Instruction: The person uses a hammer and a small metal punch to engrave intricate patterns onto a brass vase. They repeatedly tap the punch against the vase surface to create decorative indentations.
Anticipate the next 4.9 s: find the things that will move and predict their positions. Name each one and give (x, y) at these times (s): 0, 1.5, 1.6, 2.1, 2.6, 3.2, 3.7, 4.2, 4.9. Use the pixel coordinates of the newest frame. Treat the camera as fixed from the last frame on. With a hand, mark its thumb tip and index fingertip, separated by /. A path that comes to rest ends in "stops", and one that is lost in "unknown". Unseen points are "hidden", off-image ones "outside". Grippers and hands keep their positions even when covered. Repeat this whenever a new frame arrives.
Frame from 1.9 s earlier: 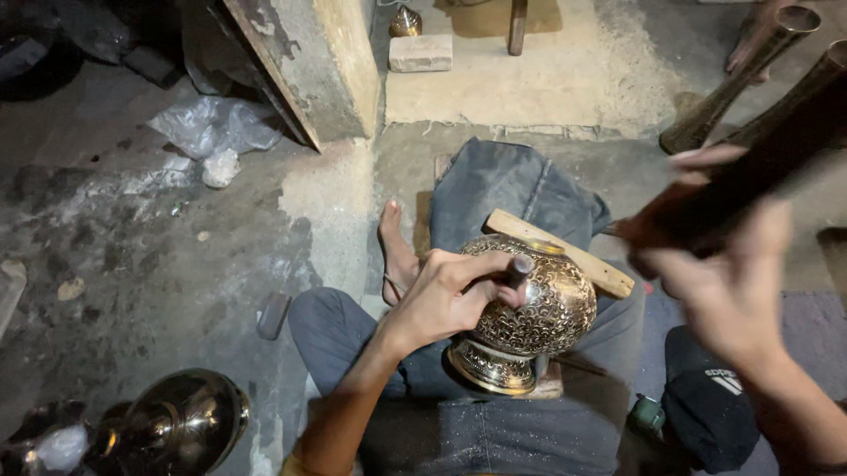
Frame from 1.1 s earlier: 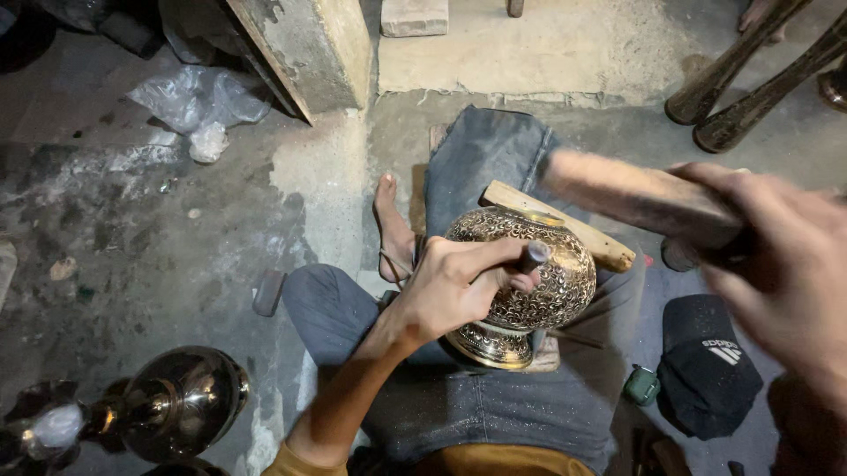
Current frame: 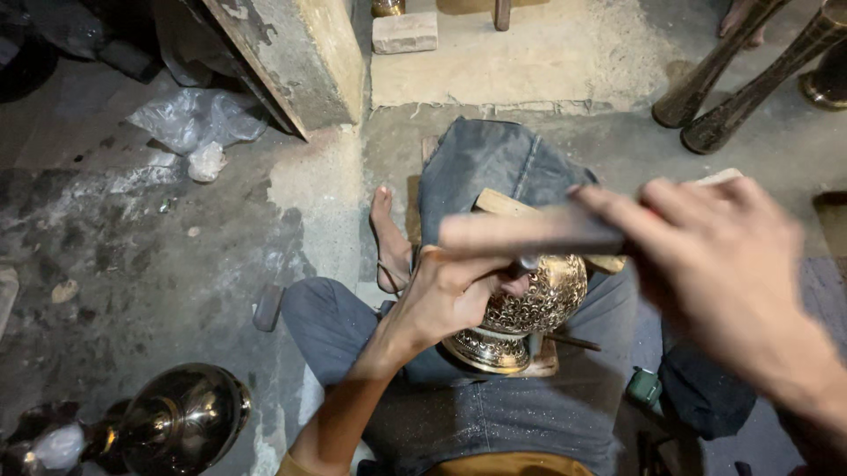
wooden mallet stick: (549, 231) (750, 162) (579, 224) (586, 215) (577, 229) (622, 270) (689, 284) (752, 279) (608, 281)
small metal punch: (523, 267) (530, 250) (526, 262) (527, 262) (524, 269) (531, 267) (566, 283) (567, 286) (519, 289)
left hand: (492, 278)/(521, 265) (507, 263)/(524, 241) (509, 264)/(527, 240) (509, 268)/(527, 245) (506, 280)/(528, 265) (501, 269)/(532, 258) (527, 283)/(564, 268) (527, 293)/(570, 271) (507, 284)/(572, 270)
right hand: (642, 250)/(600, 202) (668, 195)/(712, 120) (661, 243)/(618, 180) (644, 229)/(605, 161) (628, 254)/(600, 196) (662, 312)/(661, 246) (647, 309)/(670, 285) (698, 298)/(727, 229) (666, 296)/(660, 239)

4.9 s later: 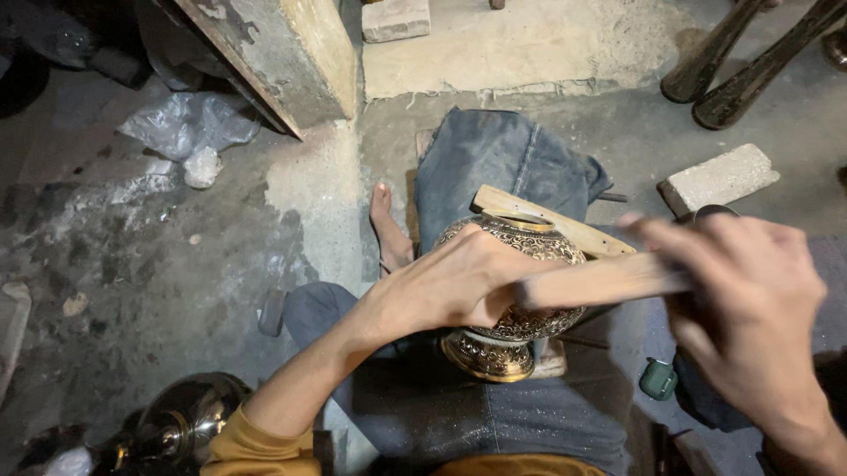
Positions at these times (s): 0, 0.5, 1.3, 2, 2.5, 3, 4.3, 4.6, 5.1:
wooden mallet stick: (615, 280) (637, 292) (652, 284) (688, 328) (660, 303) (780, 252) (643, 256) (654, 242) (735, 290)
small metal punch: (520, 294) (542, 303) (562, 307) (571, 316) (506, 266) (537, 268) (417, 189) (407, 186) (509, 233)
left hand: (508, 287)/(576, 272) (490, 299)/(569, 286) (503, 306)/(573, 295) (499, 306)/(574, 294) (506, 284)/(522, 268) (502, 282)/(534, 260) (430, 191)/(421, 183) (424, 188)/(416, 179) (514, 250)/(529, 225)
right hand: (679, 294)/(670, 235) (662, 298)/(665, 239) (667, 292)/(685, 231) (646, 313)/(682, 281) (636, 304)/(658, 287) (715, 242)/(721, 233) (585, 287)/(611, 264) (607, 290)/(630, 273) (643, 315)/(673, 301)

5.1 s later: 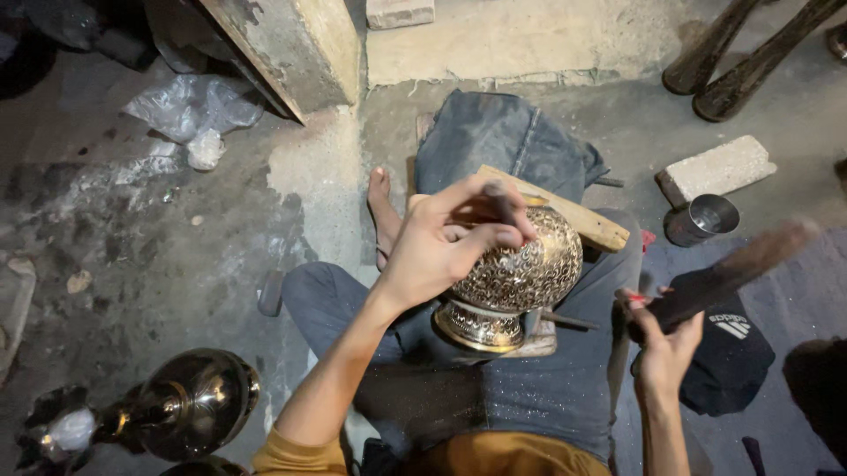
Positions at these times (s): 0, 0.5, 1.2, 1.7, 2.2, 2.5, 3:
wooden mallet stick: (725, 275) (723, 238) (680, 231) (742, 213) (683, 238) (686, 223) (584, 192)
small metal punch: (502, 206) (558, 227) (574, 240) (568, 245) (557, 223) stops
left hand: (506, 223)/(521, 198) (539, 240)/(566, 205) (540, 245)/(567, 226) (525, 246)/(556, 233) (526, 226)/(560, 208) stops
right hand: (634, 299)/(665, 286) (649, 268)/(684, 247) (664, 264)/(695, 202) (642, 254)/(678, 200) (653, 260)/(685, 202) (657, 258)/(665, 196) (644, 222)/(614, 162)

